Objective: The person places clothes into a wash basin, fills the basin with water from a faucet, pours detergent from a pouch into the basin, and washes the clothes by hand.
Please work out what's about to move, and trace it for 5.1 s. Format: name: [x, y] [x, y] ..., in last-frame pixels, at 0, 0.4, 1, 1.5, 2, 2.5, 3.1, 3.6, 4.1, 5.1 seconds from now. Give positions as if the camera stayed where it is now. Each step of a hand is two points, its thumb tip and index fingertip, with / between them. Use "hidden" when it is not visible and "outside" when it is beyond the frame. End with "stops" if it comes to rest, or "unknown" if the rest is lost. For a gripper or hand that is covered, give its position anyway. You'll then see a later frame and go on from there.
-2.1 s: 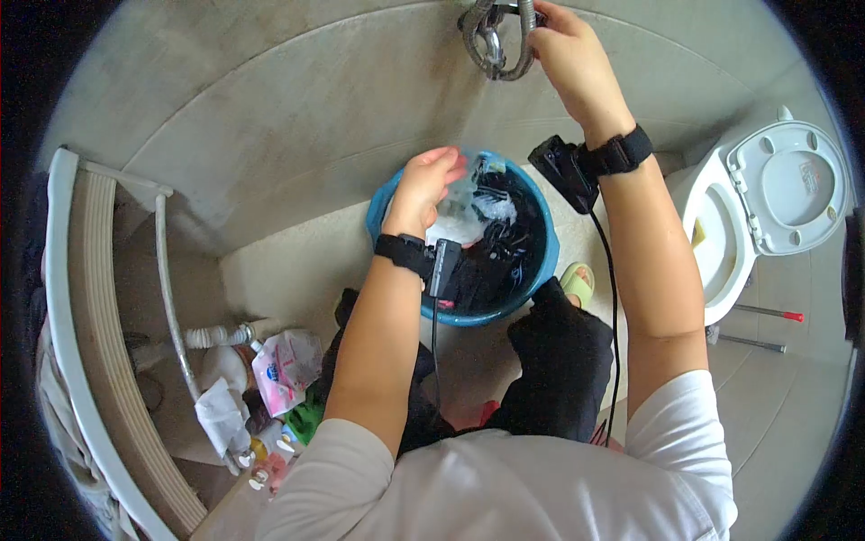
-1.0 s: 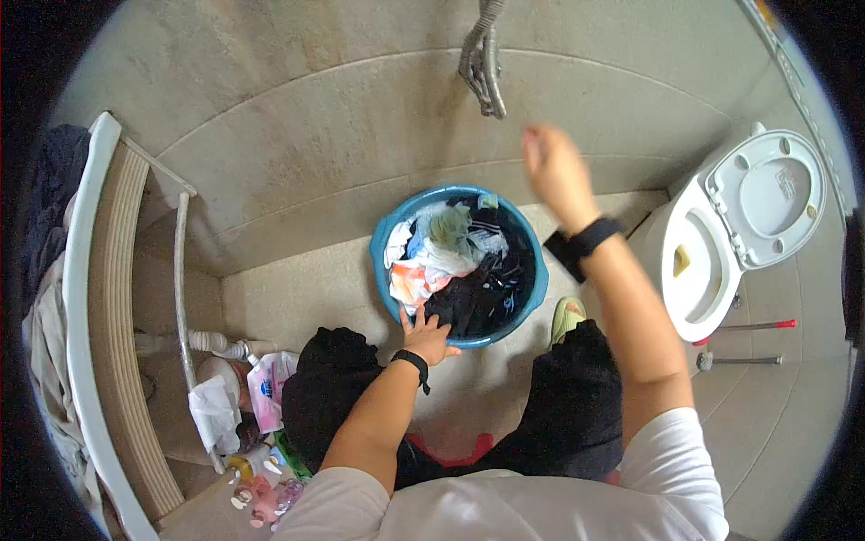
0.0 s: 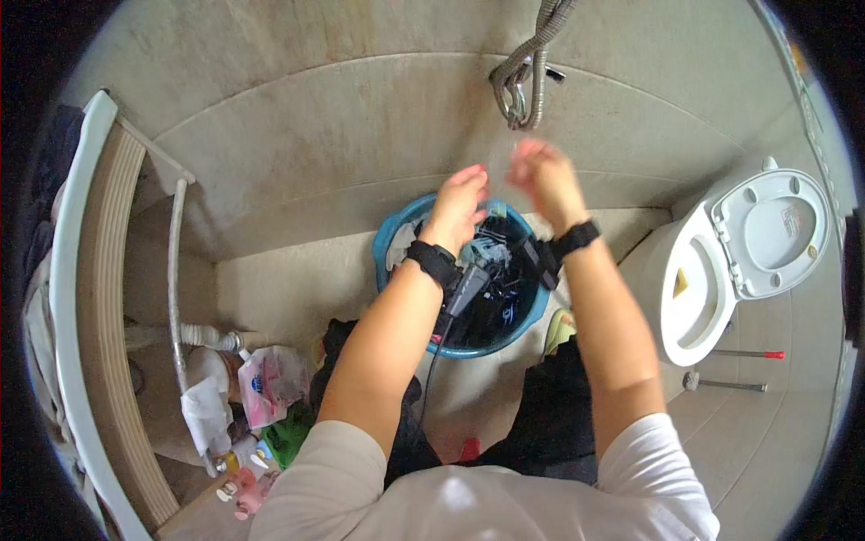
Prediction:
right hand: [524, 147]/[519, 142] [496, 166]/[483, 162] [500, 164]/[482, 165] [505, 167]/[493, 162] [499, 169]/[484, 168] [500, 174]/[486, 173] [501, 171]/[487, 170] [492, 173]/[479, 171] [493, 175]/[482, 174] [499, 178]/[484, 177]

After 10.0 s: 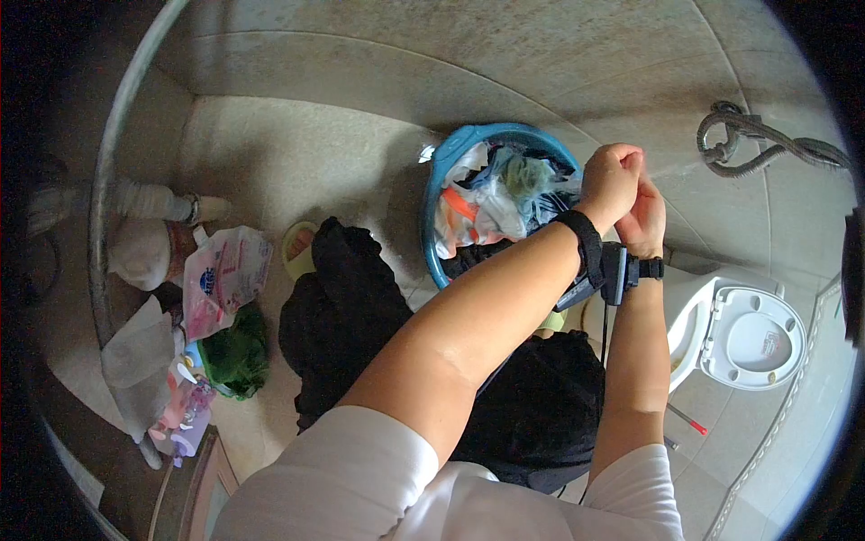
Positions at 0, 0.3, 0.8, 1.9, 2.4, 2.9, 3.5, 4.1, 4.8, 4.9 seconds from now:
left hand: [637, 150]/[636, 149] [640, 152]/[639, 153] [637, 153]/[633, 153] [636, 157]/[632, 158] [635, 156]/[632, 158] [635, 159]/[631, 160] [631, 158]/[627, 156] [627, 158]/[624, 159] [595, 183]/[588, 178] [587, 196]/[578, 186]
right hand: [639, 167]/[625, 152] [640, 173]/[626, 160] [635, 172]/[619, 157] [634, 174]/[620, 159] [632, 175]/[617, 161] [631, 174]/[614, 159] [628, 175]/[614, 161] [657, 181]/[649, 165] [727, 168]/[739, 140] [725, 171]/[746, 142]

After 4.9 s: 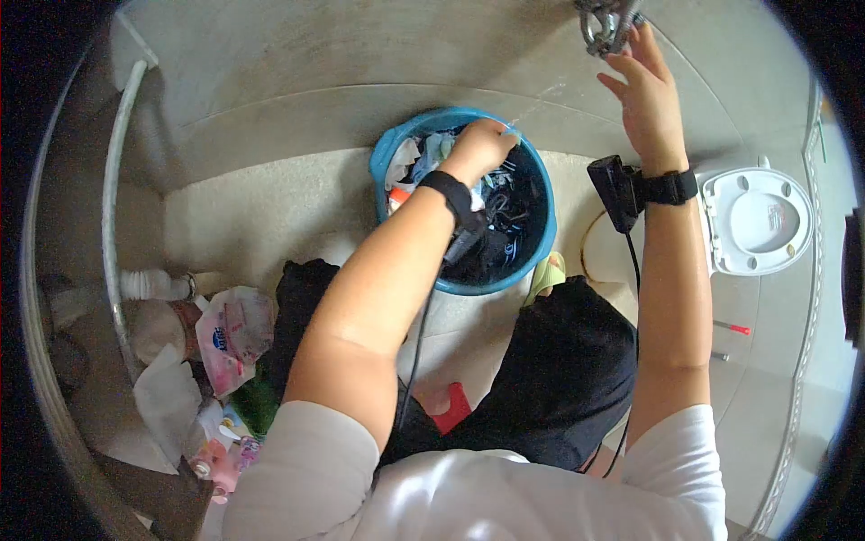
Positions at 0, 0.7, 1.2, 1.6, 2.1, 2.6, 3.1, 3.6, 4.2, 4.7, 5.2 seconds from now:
blue plastic wash basin: [464, 202] [470, 209] [477, 224] [461, 253] stops
white garment with orange trim: [399, 199] [399, 199] [399, 199] [441, 246] [440, 239] [502, 235] [456, 233] [440, 221] [489, 234] [446, 236] [448, 231]
left hand: [517, 139]/[508, 134] [455, 319]/[459, 288] [468, 334]/[465, 307] [450, 282]/[471, 221] [446, 249]/[451, 212] [551, 273]/[530, 228] [453, 262]/[462, 217] [454, 224]/[443, 209] [513, 274]/[518, 207] [446, 240]/[438, 217] [463, 234]/[452, 222]
right hand: [616, 49]/[630, 14] [492, 288]/[492, 290] [490, 324]/[492, 314] [478, 276]/[481, 228] [469, 243]/[468, 242] [543, 261]/[566, 224] [473, 271]/[490, 222] [471, 236]/[479, 228] [538, 232]/[548, 217] [463, 249]/[478, 221] [488, 250]/[496, 216]

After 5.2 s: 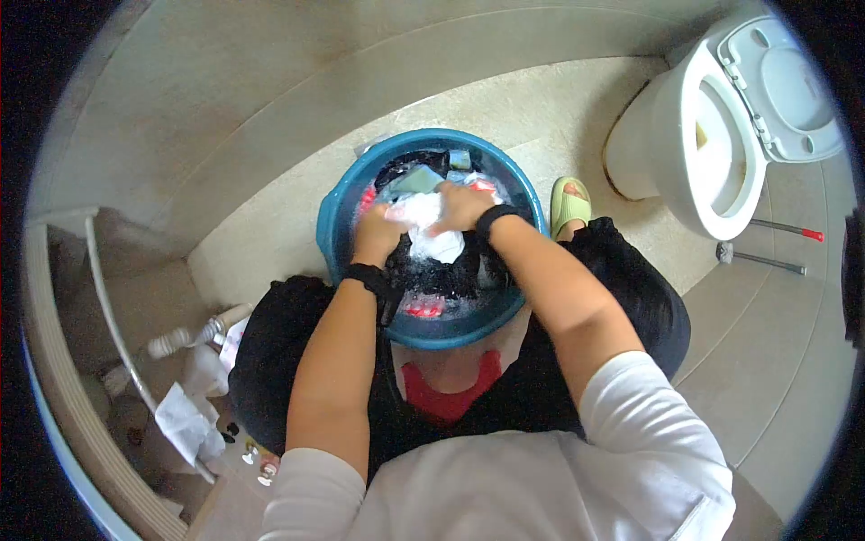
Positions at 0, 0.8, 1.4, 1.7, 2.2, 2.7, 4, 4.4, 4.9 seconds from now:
white garment with orange trim: [424, 219] [423, 225] [439, 247] [427, 245] [452, 284] [416, 254] [408, 232] [442, 259] [406, 227]
left hand: [410, 222]/[399, 213] [407, 194]/[437, 210] [435, 228]/[443, 216] [395, 203]/[440, 216] [446, 252]/[456, 248] [409, 224]/[429, 225] [400, 192]/[418, 192] [438, 207]/[457, 212] [366, 186]/[382, 163]
right hand: [436, 229]/[442, 190] [371, 274]/[377, 251] [446, 210]/[425, 210] [388, 299]/[394, 268] [444, 233]/[431, 245] [374, 285]/[396, 267] [401, 254]/[404, 235] [426, 207]/[431, 207] [460, 279]/[465, 264]

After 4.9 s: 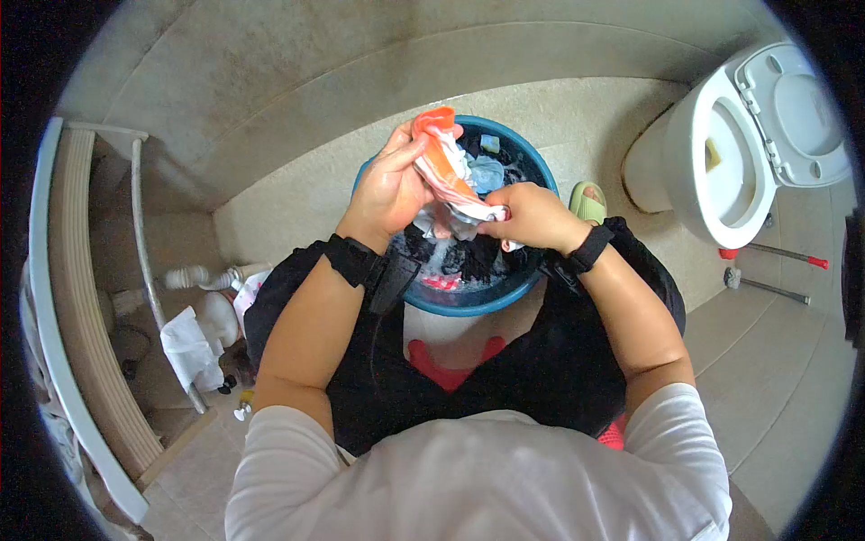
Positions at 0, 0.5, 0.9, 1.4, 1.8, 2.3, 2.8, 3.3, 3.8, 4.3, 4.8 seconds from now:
white garment with orange trim: [450, 176] [480, 174] [457, 178] [446, 207] [482, 215] [467, 192] [484, 203] [471, 187] [463, 179] [470, 173] [477, 212]
left hand: [425, 130]/[438, 117] [465, 156]/[476, 160] [455, 136]/[476, 146] [455, 159]/[466, 168] [478, 159]/[493, 166] [453, 167]/[464, 162] [476, 154]/[492, 187] [454, 168]/[456, 138] [422, 143]/[425, 130] [461, 147]/[485, 154] [481, 164]/[493, 178]
right hand: [489, 232]/[495, 220] [525, 139]/[521, 122] [441, 168]/[452, 172] [436, 190]/[446, 187] [467, 153]/[466, 157] [475, 150]/[479, 156] [475, 143]/[479, 151] [515, 171]/[518, 160] [530, 171]/[540, 165] [465, 147]/[469, 138] [471, 155]/[468, 157]

